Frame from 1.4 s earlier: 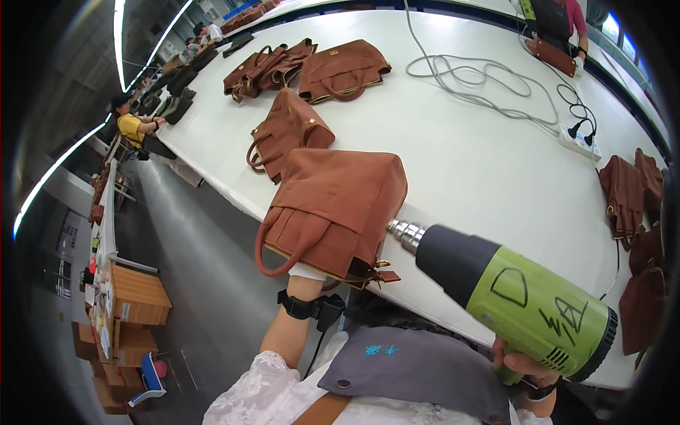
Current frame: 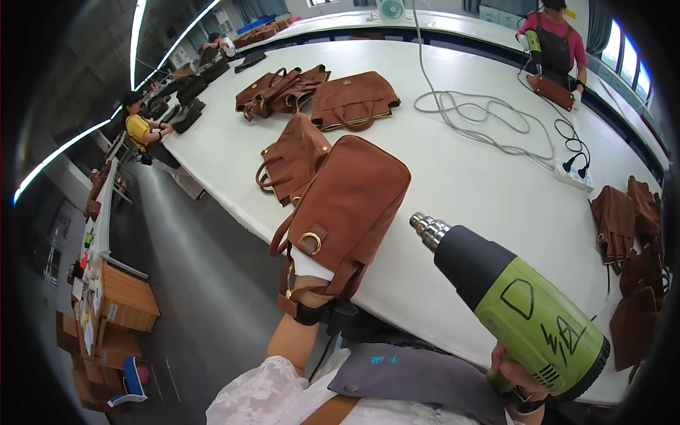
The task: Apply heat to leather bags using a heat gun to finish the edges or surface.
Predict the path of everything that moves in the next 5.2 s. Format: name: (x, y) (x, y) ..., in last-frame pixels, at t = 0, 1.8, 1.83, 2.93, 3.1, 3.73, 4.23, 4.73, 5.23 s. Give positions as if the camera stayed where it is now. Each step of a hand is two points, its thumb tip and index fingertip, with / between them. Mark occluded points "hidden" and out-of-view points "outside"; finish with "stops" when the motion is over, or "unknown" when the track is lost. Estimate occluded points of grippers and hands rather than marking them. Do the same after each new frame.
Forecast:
green and black heat gun: (515, 303) (493, 278) (496, 276) (495, 316) (503, 315) (545, 287) (552, 312) (511, 320) (509, 316)
brown leather handbag: (348, 207) (337, 239) (337, 240) (325, 244) (328, 243) (363, 211) (386, 255) (365, 243) (361, 243)
left hand: (346, 249)/(331, 219) (307, 261)/(318, 247) (306, 263)/(317, 249) (298, 230)/(312, 220) (297, 232)/(311, 221) (317, 191)/(332, 179) (307, 233)/(327, 229) (329, 202)/(326, 206) (310, 198)/(306, 199)
right hand: (499, 370)/(511, 326) (486, 317)/(484, 310) (486, 317)/(484, 310) (494, 372)/(496, 333) (500, 374)/(503, 337) (530, 359)/(531, 317) (538, 361)/(539, 332) (507, 372)/(503, 345) (496, 374)/(492, 346)

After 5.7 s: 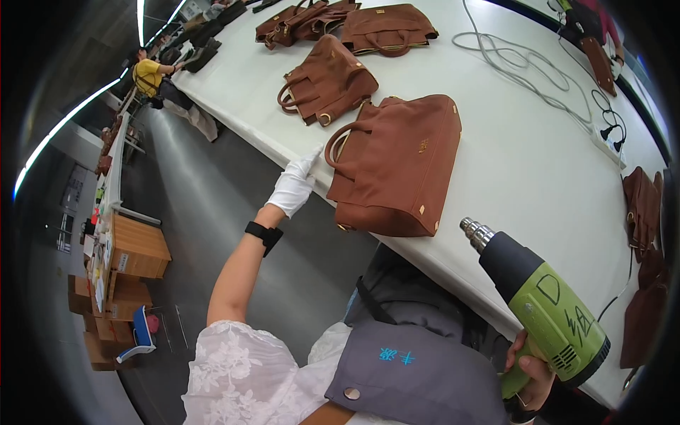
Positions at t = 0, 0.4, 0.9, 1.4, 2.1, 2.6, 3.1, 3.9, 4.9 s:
green and black heat gun: (542, 303) (577, 326) (585, 343) hidden hidden hidden (577, 303) (567, 313) (555, 315)
brown leather handbag: (395, 165) (395, 165) (450, 157) stops
left hand: (317, 177)/(316, 149) (335, 189)/(343, 192) (416, 219)/(426, 224) (413, 218)/(424, 228) (414, 219)/(424, 230) (413, 219)/(424, 230) (431, 226)/(424, 225) (458, 193)/(452, 189) (400, 199)/(403, 171)
right hand: (527, 359)/(531, 323) (535, 387)/(556, 342) (537, 398)/(563, 360) unknown

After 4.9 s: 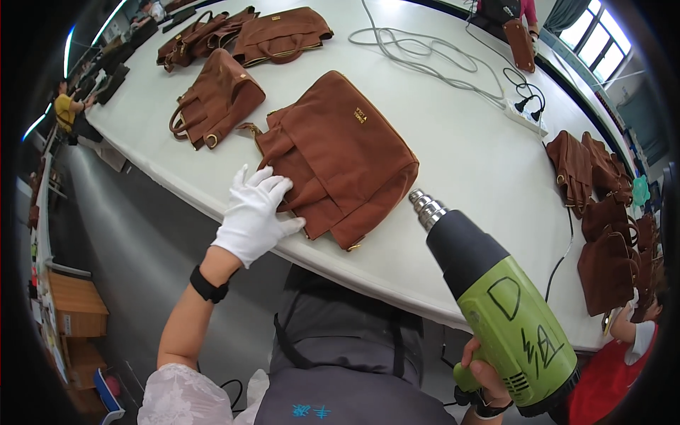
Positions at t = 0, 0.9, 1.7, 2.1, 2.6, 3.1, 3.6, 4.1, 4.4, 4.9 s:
green and black heat gun: (497, 300) (517, 282) (534, 289) (536, 264) (491, 262) (477, 288) (494, 302) (479, 282) (465, 225) (455, 198)
brown leather handbag: (338, 157) (331, 157) (300, 91) (319, 99) (314, 121) (312, 124) (317, 102) (291, 99) (290, 103) (285, 102)
left hand: (293, 213)/(291, 181) (257, 199)/(277, 183) (228, 139)/(223, 125) (255, 152)/(253, 138) (254, 150)/(254, 151) (246, 152)/(243, 165) (265, 117)/(264, 137) (253, 135)/(251, 138) (252, 141)/(249, 142) (252, 142)/(254, 145)
right hand: (474, 362)/(480, 326) (495, 348)/(504, 305) (521, 363)/(521, 314) (501, 351)/(509, 294) (467, 342)/(467, 311) (458, 363)/(455, 330) (476, 371)/(473, 333) (458, 352)/(461, 317) (464, 297)/(459, 262) (468, 273)/(462, 240)

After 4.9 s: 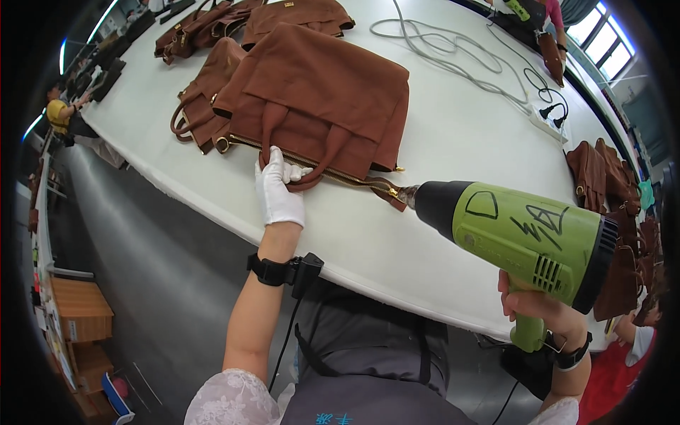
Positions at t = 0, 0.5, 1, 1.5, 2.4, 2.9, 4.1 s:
green and black heat gun: (505, 228) (512, 225) (505, 229) (633, 291) (577, 300) (497, 274) (502, 279)
brown leather handbag: (313, 104) (313, 102) (321, 100) (393, 5) (463, 190) (451, 173) (451, 173)
left hand: (273, 148)/(274, 151) (275, 148)/(275, 151) (273, 147)/(269, 147) (414, 62)/(391, 47) (376, 220)/(379, 197) (290, 222)/(290, 208) (293, 230)/(297, 210)
right hand: (513, 304)/(508, 271) (516, 303)/(509, 272) (510, 300)/(502, 280) (600, 353)/(609, 317) (550, 368)/(552, 330) (493, 354)/(493, 308) (505, 335)/(499, 310)

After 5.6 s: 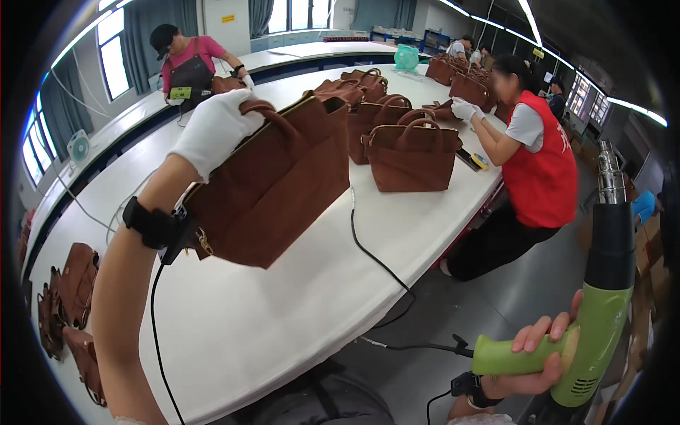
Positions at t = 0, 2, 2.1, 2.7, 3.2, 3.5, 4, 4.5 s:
green and black heat gun: (600, 308) (341, 317) (332, 323) (226, 332) (238, 359) (197, 377) (152, 399) (160, 407)
brown leather handbag: (87, 361) (96, 362) (97, 361) (146, 365) stops
left hand: (260, 115)/(261, 108) (112, 403)/(104, 394) (112, 402)/(106, 393) (200, 403)/(183, 390) outside outside outside/(160, 423) outside
right hand: (554, 354)/(578, 294) (378, 406)/(329, 336) (369, 409)/(325, 348) (279, 400)/(255, 361) (276, 406)/(261, 374) (228, 422)/(226, 392) outside/(175, 415) outside/(173, 407)

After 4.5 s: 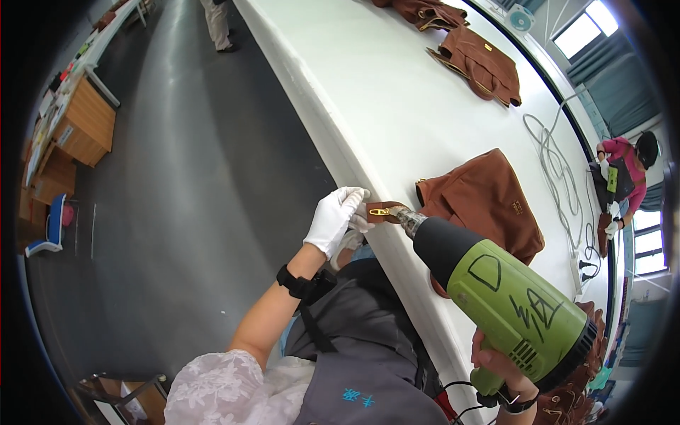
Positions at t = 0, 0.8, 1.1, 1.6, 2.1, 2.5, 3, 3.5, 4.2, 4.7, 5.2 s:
green and black heat gun: (494, 287) (515, 287) (547, 291) (510, 249) (527, 251) (540, 279) (546, 264) (563, 232) (559, 268) (583, 246) (547, 318)
left hand: (358, 193)/(366, 197) (387, 216)/(383, 212) (387, 197)/(391, 194) (316, 196)/(318, 190) (320, 217)/(323, 212) (355, 214)/(357, 209) (349, 218)/(352, 214) (348, 217)/(353, 213) (353, 221)/(358, 217) (427, 293)/(434, 285) (402, 294)/(408, 288)
right hand: (491, 348)/(495, 308) (509, 350)/(516, 306) (536, 370)/(532, 322) (502, 328)/(498, 288) (518, 327)/(516, 289) (514, 345)/(522, 311) (515, 325)/(520, 303) (546, 297)/(548, 271) (545, 332)/(549, 295) (565, 307)/(564, 279) (530, 373)/(535, 337)

